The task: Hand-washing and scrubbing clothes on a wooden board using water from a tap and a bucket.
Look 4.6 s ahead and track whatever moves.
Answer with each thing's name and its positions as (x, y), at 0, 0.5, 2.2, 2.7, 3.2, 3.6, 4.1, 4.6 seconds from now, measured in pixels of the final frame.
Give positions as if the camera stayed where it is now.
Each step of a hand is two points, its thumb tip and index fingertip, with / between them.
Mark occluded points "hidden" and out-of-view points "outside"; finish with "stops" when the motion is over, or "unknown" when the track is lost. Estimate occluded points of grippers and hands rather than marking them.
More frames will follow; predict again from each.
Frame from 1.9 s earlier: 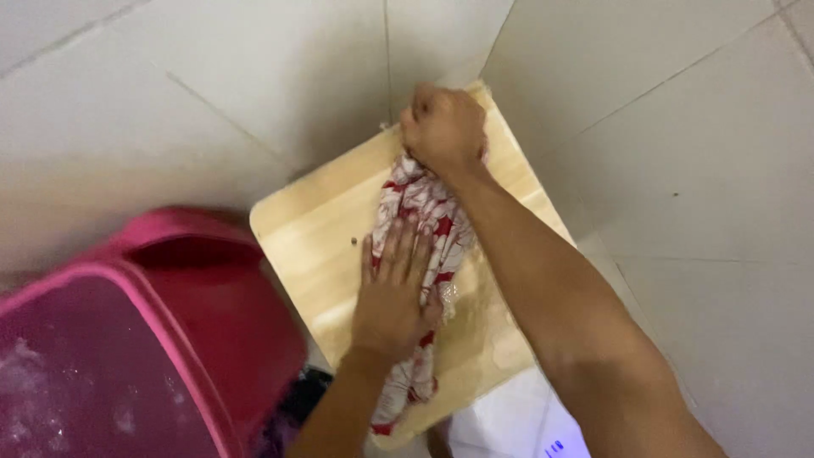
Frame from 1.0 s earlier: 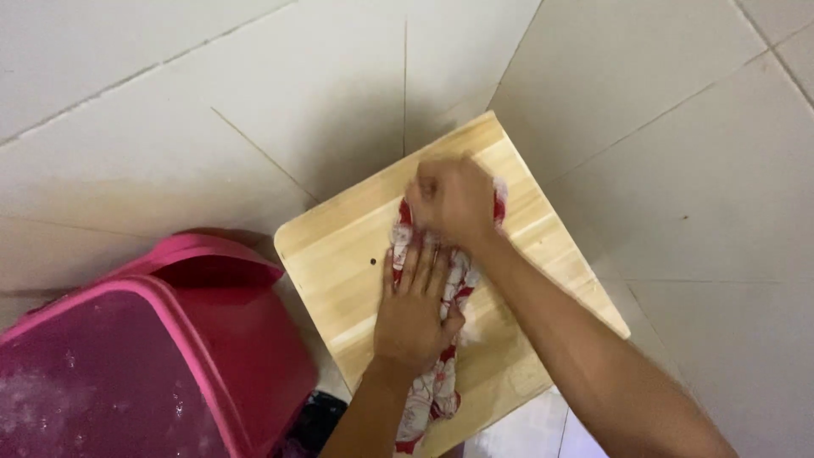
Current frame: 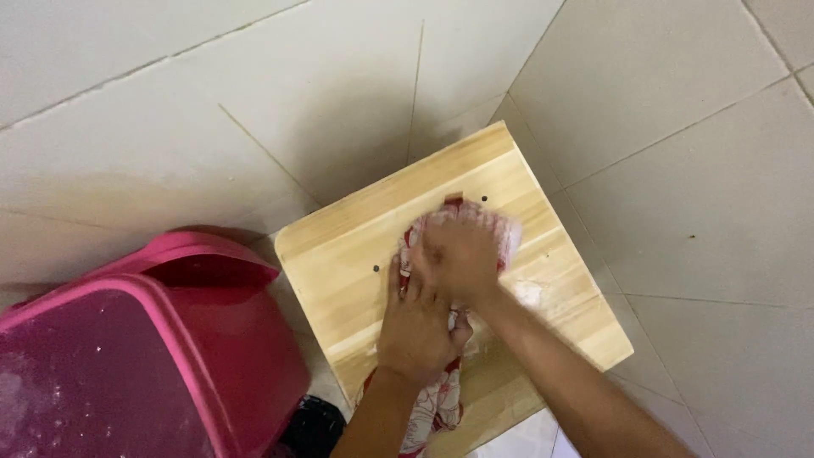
red and white floral garment: (445, 299) (441, 261) hidden (412, 440) (423, 311) (413, 306) (425, 329) (407, 334)
left hand: (464, 314)/(453, 265) (457, 318)/(452, 297) unknown
right hand: (422, 239)/(437, 255) (398, 277)/(412, 291) unknown

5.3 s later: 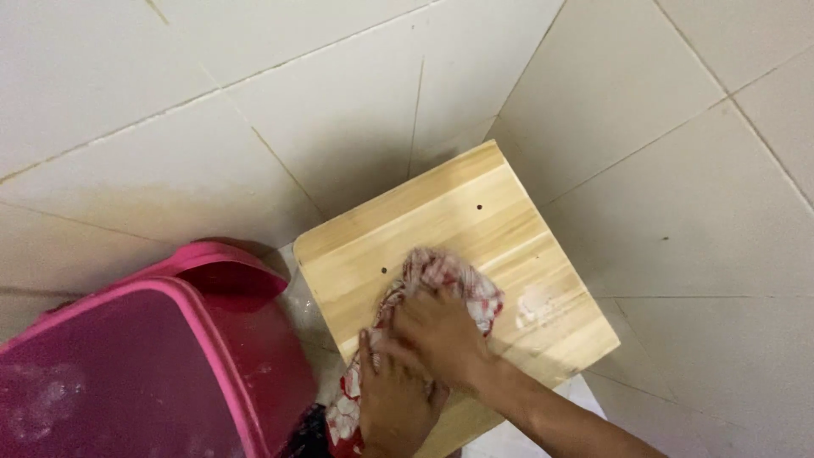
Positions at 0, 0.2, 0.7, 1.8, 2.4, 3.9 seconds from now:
red and white floral garment: (426, 318) (430, 305) (416, 318) (422, 305) (428, 299) (406, 320)
right hand: (401, 331)/(411, 316) (459, 245)/(448, 234) (418, 357)/(414, 344) (451, 225)/(458, 233) (458, 186)/(468, 199) (428, 258)/(437, 274)

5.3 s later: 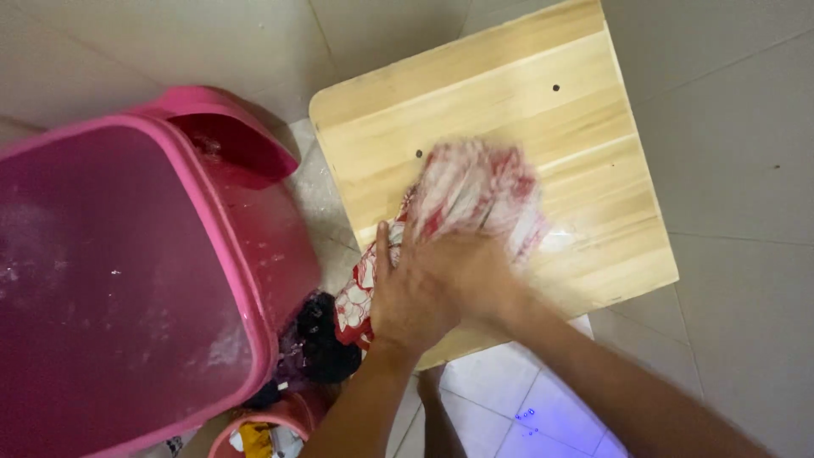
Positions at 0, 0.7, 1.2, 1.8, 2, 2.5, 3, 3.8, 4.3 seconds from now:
red and white floral garment: (452, 214) (473, 182) (478, 206) (521, 216) (532, 246) (496, 218) (461, 265) (470, 250) (486, 210)
left hand: (458, 284)/(443, 237) (475, 291)/(437, 207) (407, 375)/(408, 321) (362, 386)/(379, 332) (381, 383)/(396, 325) (467, 363)/(386, 283) (448, 353)/(426, 336) (450, 344)/(397, 273) (464, 358)/(385, 273)
right hand: (425, 258)/(438, 253) (599, 44)/(627, 41) (607, 99)/(653, 110) (650, 109)/(692, 84) (680, 27)/(719, 1) (553, 85)/(619, 32) (430, 341)/(399, 310) (443, 320)/(435, 290) (554, 43)/(577, 29)

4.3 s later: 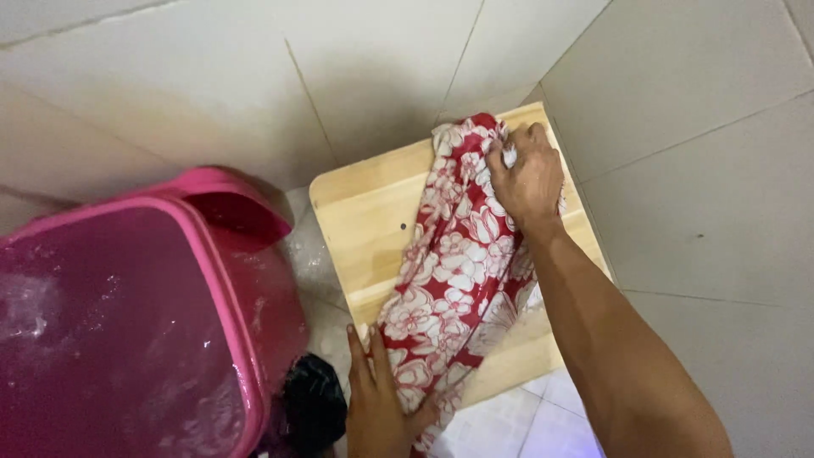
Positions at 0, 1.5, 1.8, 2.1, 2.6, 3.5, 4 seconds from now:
red and white floral garment: (452, 267) (445, 312) (456, 286) (440, 292) (439, 298) (447, 289) (435, 300)
left hand: (436, 402)/(367, 321) (425, 377)/(369, 316) (431, 395)/(367, 313) (433, 390)/(367, 312) (426, 391)/(360, 320) (428, 393)/(385, 324) (417, 388)/(381, 318)
right hand: (496, 146)/(511, 138) (399, 355)/(408, 345) (489, 134)/(495, 150) (441, 206)/(454, 219) (451, 196)/(463, 200) (469, 171)/(473, 178) (399, 333)/(403, 343)

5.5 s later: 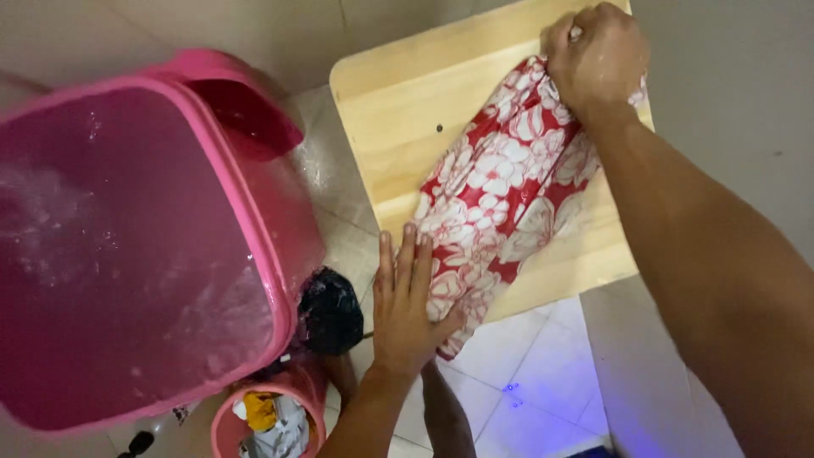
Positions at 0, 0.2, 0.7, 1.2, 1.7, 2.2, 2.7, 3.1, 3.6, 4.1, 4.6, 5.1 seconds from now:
red and white floral garment: (502, 197) (473, 224) (498, 193) (492, 179) (511, 191) (520, 199) (529, 201) (526, 207) (477, 233) (118, 348) outside (57, 250)
left hand: (463, 314)/(424, 247) (462, 307)/(424, 239) (465, 308)/(425, 241) (451, 315)/(409, 249) (427, 372)/(421, 358) (469, 382)/(455, 337) (458, 351)/(428, 347) (464, 329)/(432, 334) (373, 345)/(371, 303) outside (31, 382)/outside (99, 338)/outside
right hand: (573, 40)/(579, 52) (517, 139)/(531, 166) outside/(554, 12) (615, 23)/outside (761, 131)/(749, 136) (657, 142)/(673, 106) (761, 181)/(788, 142) (606, 134)/(686, 77) (558, 198)/(558, 196) (256, 259)/(229, 243) outside/(6, 258) (135, 268)/(172, 236)

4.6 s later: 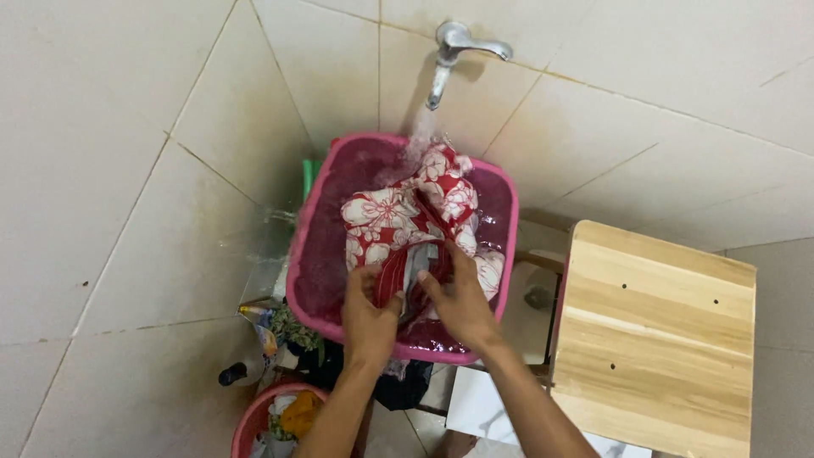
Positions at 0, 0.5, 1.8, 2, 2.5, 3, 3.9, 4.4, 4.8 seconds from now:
red and white floral garment: (417, 226) (408, 235) (425, 274) (425, 272) (410, 301) hidden (430, 313) (420, 285) (433, 294)
left hand: (395, 295)/(373, 270) (398, 294)/(390, 230) (384, 274)/(372, 277) (378, 265)/(370, 276) (318, 273)/(315, 262) unknown
right hand: (427, 269)/(454, 236) (425, 270)/(437, 266) (437, 309)/(446, 302) (435, 317)/(443, 316) (489, 279)/(493, 280) unknown

